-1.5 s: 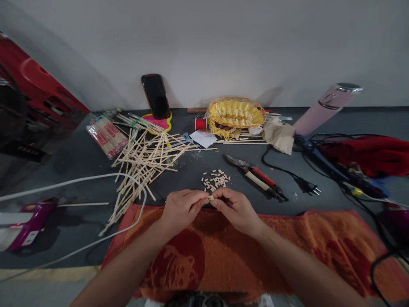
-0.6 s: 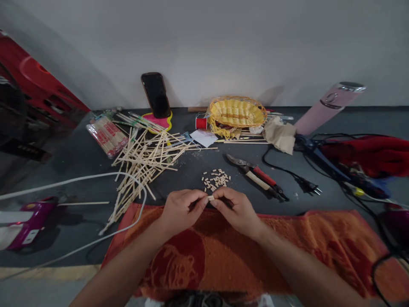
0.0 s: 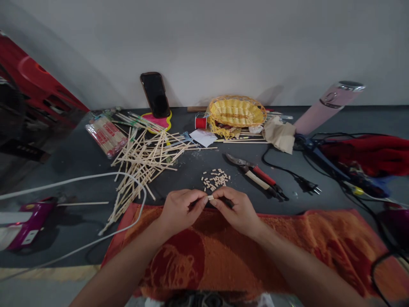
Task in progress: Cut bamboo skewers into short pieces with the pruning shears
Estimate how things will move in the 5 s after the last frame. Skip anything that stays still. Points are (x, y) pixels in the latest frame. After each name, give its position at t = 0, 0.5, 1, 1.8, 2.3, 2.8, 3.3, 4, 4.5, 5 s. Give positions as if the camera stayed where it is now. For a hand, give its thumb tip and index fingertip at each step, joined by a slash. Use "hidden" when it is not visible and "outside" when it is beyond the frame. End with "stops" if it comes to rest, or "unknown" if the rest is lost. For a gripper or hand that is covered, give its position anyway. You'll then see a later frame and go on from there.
pruning shears with red and cream handles: (255, 174) (255, 174) (255, 174) (255, 174) (250, 171) (264, 161) (247, 170) (215, 184) (214, 184) (219, 189)
short length of bamboo skewer: (208, 198) (208, 198) (209, 198) (205, 192) (205, 190) (203, 187) (193, 179) (192, 185) (192, 187) (196, 191)
left hand: (205, 200)/(206, 200) (204, 200)/(207, 199) (204, 199)/(206, 199) (202, 195)/(203, 195) (201, 194)/(202, 193) (199, 192)/(201, 191) (191, 184)/(194, 183) (193, 187)/(198, 191) (193, 189)/(198, 195) (198, 193)/(202, 200)
right hand: (213, 199)/(212, 201) (213, 199)/(212, 201) (213, 200)/(212, 202) (226, 185)/(221, 185) (249, 175)/(253, 173) (254, 167)/(254, 164) (243, 185)/(238, 176) (227, 196)/(218, 186) (225, 196)/(217, 187) (224, 197)/(219, 173)

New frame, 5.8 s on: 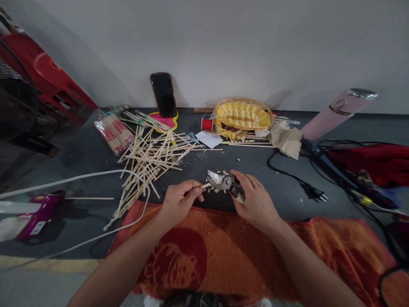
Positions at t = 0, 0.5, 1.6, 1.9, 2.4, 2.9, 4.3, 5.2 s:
short length of bamboo skewer: (205, 186) (205, 188) (204, 189) (205, 194) (205, 190) (204, 192) (203, 196) (202, 193)
left hand: (200, 188)/(204, 193) (202, 189)/(204, 199) (203, 191)/(202, 199) (204, 195)/(203, 202) (203, 190)/(202, 198) (203, 193)/(200, 199) (203, 197)/(200, 206) (201, 193)/(197, 202)

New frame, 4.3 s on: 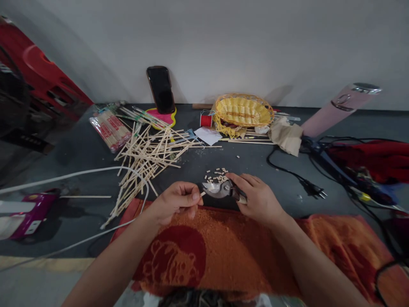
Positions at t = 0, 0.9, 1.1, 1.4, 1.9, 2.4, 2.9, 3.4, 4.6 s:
pruning shears with red and cream handles: (231, 190) (230, 190) (231, 192) (231, 194) (232, 186) (232, 192) (232, 193) (233, 192) (263, 174)
short length of bamboo skewer: (202, 194) (200, 191) (200, 196) (202, 199) (201, 185) (201, 195) (202, 199) (200, 197) (208, 187)
left hand: (202, 195)/(199, 204) (200, 191)/(195, 200) (200, 195)/(196, 203) (202, 198)/(197, 206) (202, 188)/(199, 193) (201, 194)/(198, 204) (202, 199)/(197, 208) (200, 194)/(197, 210) (204, 190)/(209, 191)
right hand: (239, 194)/(227, 176) (237, 193)/(226, 177) (239, 194)/(226, 178) (238, 193)/(225, 177) (238, 192)/(229, 175) (239, 192)/(226, 177) (237, 192)/(226, 177) (240, 192)/(227, 179) (253, 168)/(251, 156)

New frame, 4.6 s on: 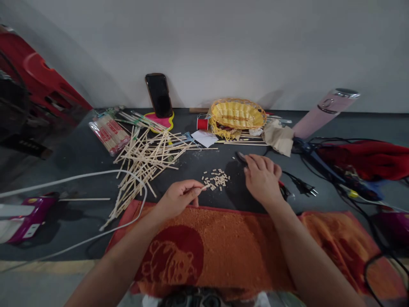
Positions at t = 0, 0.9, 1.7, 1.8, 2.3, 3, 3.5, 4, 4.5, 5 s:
short length of bamboo skewer: (205, 187) (210, 193) (203, 190) (202, 190) (209, 197) (200, 199) (204, 202) (203, 201) (200, 196) (202, 200)
left hand: (201, 189)/(206, 191) (202, 193)/(208, 193) (201, 191)/(204, 192) (201, 191)/(204, 192) (208, 199)/(210, 196) (202, 197)/(208, 196) (203, 199)/(210, 199) (205, 199)/(211, 201) (204, 195)/(209, 197) (203, 196)/(209, 201)
right hand: (247, 168)/(246, 157) (222, 189)/(218, 198) (218, 197)/(212, 210) (217, 198)/(212, 209) (216, 199)/(212, 210) (214, 199)/(212, 202) (215, 199)/(214, 206) (217, 201)/(215, 207) (215, 201)/(211, 201) (216, 200)/(215, 206)

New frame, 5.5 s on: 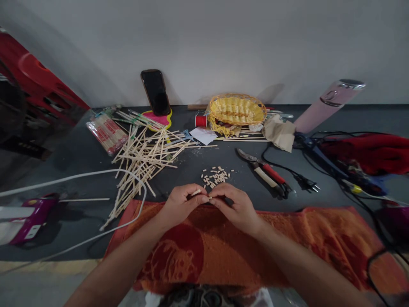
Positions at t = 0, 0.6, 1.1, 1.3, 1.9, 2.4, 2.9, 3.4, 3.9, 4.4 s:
short length of bamboo skewer: (197, 193) (201, 196) (202, 196) (204, 203) (199, 194) (207, 192) (208, 194) (208, 194) (206, 192) (208, 197)
left hand: (207, 196)/(205, 199) (204, 196)/(207, 197) (201, 194)/(206, 197) (197, 196)/(206, 199) (205, 194)/(205, 198) (203, 193)/(209, 193) (207, 197)/(209, 197) stops

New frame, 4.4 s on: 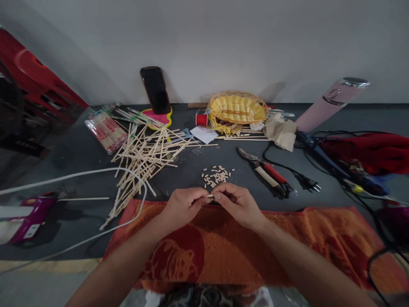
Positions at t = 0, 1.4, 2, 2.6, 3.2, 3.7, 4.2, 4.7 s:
left hand: (208, 198)/(206, 205) (208, 195)/(207, 204) (208, 198)/(205, 204) (208, 196)/(207, 204) (208, 196)/(206, 206) (209, 196)/(211, 203) (209, 196)/(209, 204) (206, 193)/(209, 192)

